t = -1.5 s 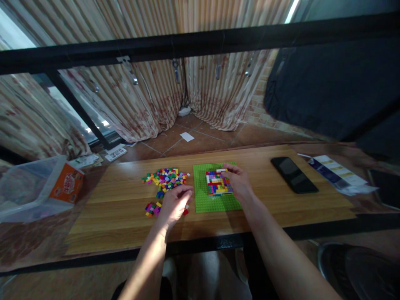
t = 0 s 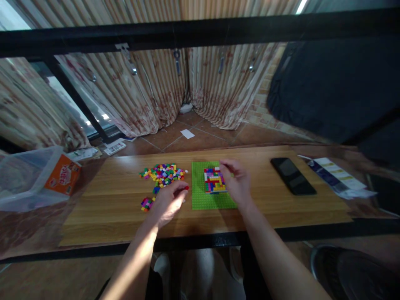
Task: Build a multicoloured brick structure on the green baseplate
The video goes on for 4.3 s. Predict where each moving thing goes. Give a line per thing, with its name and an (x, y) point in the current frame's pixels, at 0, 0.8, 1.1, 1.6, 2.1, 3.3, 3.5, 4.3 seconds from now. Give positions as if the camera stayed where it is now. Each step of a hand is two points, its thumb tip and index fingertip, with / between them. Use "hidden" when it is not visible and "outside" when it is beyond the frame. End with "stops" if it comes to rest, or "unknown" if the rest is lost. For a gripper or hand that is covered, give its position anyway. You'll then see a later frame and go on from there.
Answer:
small red brick: (187, 188) (192, 181) (206, 172) (216, 170) (216, 169) hidden hidden hidden
left hand: (189, 191)/(190, 189) (195, 180)/(195, 189) (196, 181)/(197, 185) (197, 187)/(196, 188) (197, 188)/(196, 190) (178, 197)/(181, 192) (176, 203)/(183, 199) (162, 196)/(171, 193)
right hand: (221, 166)/(219, 164) (194, 185)/(190, 185) (209, 172)/(205, 174) (218, 169)/(216, 171) (219, 167)/(217, 166) (231, 160)/(229, 164) (230, 160)/(228, 165) (227, 163)/(226, 167)

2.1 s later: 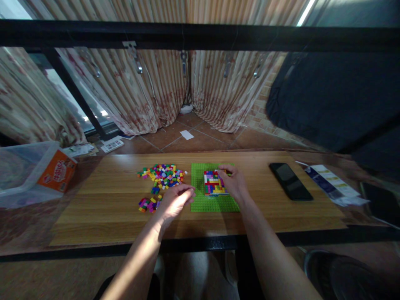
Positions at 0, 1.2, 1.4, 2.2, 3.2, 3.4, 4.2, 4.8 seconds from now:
small toy brick: hidden hidden hidden hidden hidden (179, 177) (199, 180) (198, 183)
left hand: (197, 190)/(196, 192) (177, 199)/(180, 194) (175, 205)/(182, 201) (160, 197)/(170, 194) (171, 183)/(174, 182) (179, 180)/(181, 180) (201, 185)/(200, 177) (201, 186)/(199, 177)
right hand: (219, 170)/(217, 169) (232, 163)/(229, 167) (231, 164)/(228, 169) (228, 166)/(226, 170) (227, 167)/(227, 169) (230, 166)/(227, 166) (199, 188)/(197, 183) (199, 190)/(195, 184)

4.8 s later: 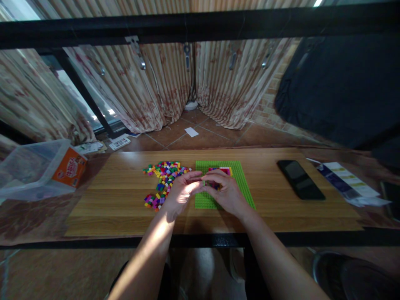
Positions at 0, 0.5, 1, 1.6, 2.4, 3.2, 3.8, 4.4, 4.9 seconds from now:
green baseplate with brick structure: (223, 184) (223, 184) (223, 184) (223, 184) (223, 184) (222, 190) (220, 195) stops
small toy brick: (202, 180) (214, 174) (225, 171) (225, 171) hidden hidden hidden hidden hidden
small toy brick: hidden hidden hidden hidden hidden hidden hidden (190, 175) (208, 176)
left hand: (205, 183)/(203, 174) (205, 181)/(203, 175) (205, 181)/(204, 177) (204, 182)/(203, 178) (208, 187)/(206, 180) (160, 189)/(165, 185) (163, 187)/(169, 182) (191, 178)/(191, 178) (208, 178)/(211, 171)
right hand: (203, 187)/(200, 181) (217, 176)/(214, 173) (226, 174)/(225, 172) (224, 172)/(227, 167) (234, 163)/(230, 166) (222, 175)/(221, 172) (219, 181)/(218, 177) (224, 169)/(221, 172) (221, 172)/(216, 172)

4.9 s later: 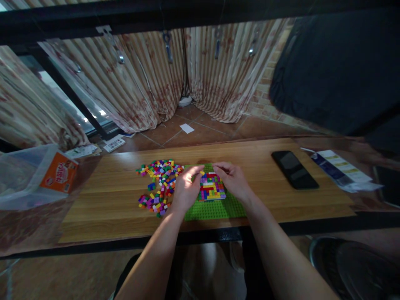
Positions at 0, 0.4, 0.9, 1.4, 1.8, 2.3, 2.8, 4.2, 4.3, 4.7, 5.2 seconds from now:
small blue brick: hidden hidden hidden hidden hidden hidden hidden hidden hidden (176, 176) (196, 173)
small blue brick: hidden hidden hidden hidden hidden hidden hidden hidden hidden (173, 177) (195, 173)
left hand: (201, 175)/(205, 167) (204, 173)/(206, 166) (206, 174)/(208, 168) (206, 176)/(207, 166) (204, 173)/(204, 163) (205, 175)/(206, 165) (204, 175)/(203, 164) (173, 185)/(174, 182) (173, 185)/(175, 183) (172, 180)/(177, 176) (194, 175)/(193, 166)
right hand: (214, 168)/(210, 169) (215, 169)/(210, 169) (215, 169)/(210, 170) (208, 171)/(204, 172) (207, 172)/(204, 171) (206, 173)/(206, 171) (206, 174)/(206, 172) (208, 171)/(207, 173) (208, 171)/(207, 173) (210, 168)/(208, 170) (199, 176)/(195, 174)

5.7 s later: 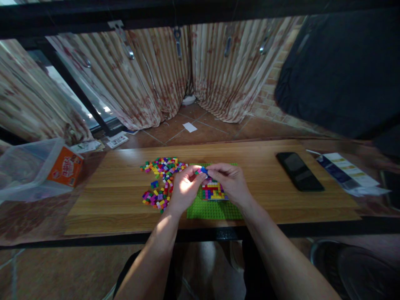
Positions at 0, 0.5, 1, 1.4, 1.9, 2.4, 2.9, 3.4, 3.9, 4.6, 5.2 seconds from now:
small blue brick: (204, 171) (226, 159) (221, 167) (214, 171) (211, 205) (212, 204) (208, 209) (210, 176) stops
small blue brick: (201, 170) (191, 166) (190, 167) (191, 168) (188, 168) (187, 170) (188, 172) stops
small pink brick: (198, 172) (189, 169) (187, 170) (189, 170) (186, 171) (185, 172) (186, 174) stops
left hand: (208, 174)/(206, 175) (196, 171)/(194, 173) (196, 171)/(193, 173) (197, 171)/(194, 172) (193, 171)/(191, 172) (191, 173)/(190, 169) (191, 175)/(190, 172) (197, 176)/(194, 174) (197, 175)/(194, 172) (194, 176)/(193, 174) (193, 176)/(193, 174)
right hand: (207, 172)/(207, 172) (224, 164)/(224, 157) (222, 166)/(217, 167) (215, 169)/(211, 171) (217, 181)/(214, 180) (215, 207)/(214, 207) (210, 211)/(208, 212) (214, 176)/(211, 177) (212, 175)/(208, 176) (215, 166)/(212, 168) (210, 170)/(208, 176)

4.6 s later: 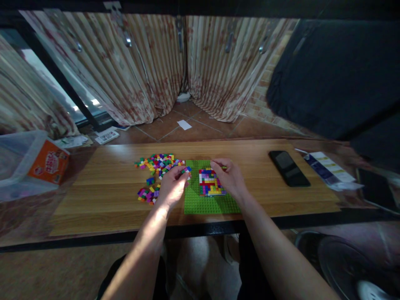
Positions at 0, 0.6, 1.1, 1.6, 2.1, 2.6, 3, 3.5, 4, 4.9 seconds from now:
small blue brick: (188, 169) (188, 169) (191, 170) (196, 172) (216, 164) (220, 166) (219, 166) (215, 172) stops
small pink brick: (186, 172) (186, 170) (189, 173) (194, 174) (191, 172) stops
left hand: (192, 172)/(190, 170) (190, 172)/(190, 171) (192, 175)/(193, 168) (198, 175)/(198, 176) (195, 173)/(193, 175) (193, 171)/(191, 174) stops
right hand: (212, 163)/(209, 164) (207, 167)/(204, 172) (208, 165)/(204, 166) (198, 174)/(196, 173) (215, 166)/(213, 162) (222, 167)/(218, 163) (220, 168)/(218, 168) (217, 172)/(214, 173) (214, 173)/(210, 174) (217, 170)/(210, 171)

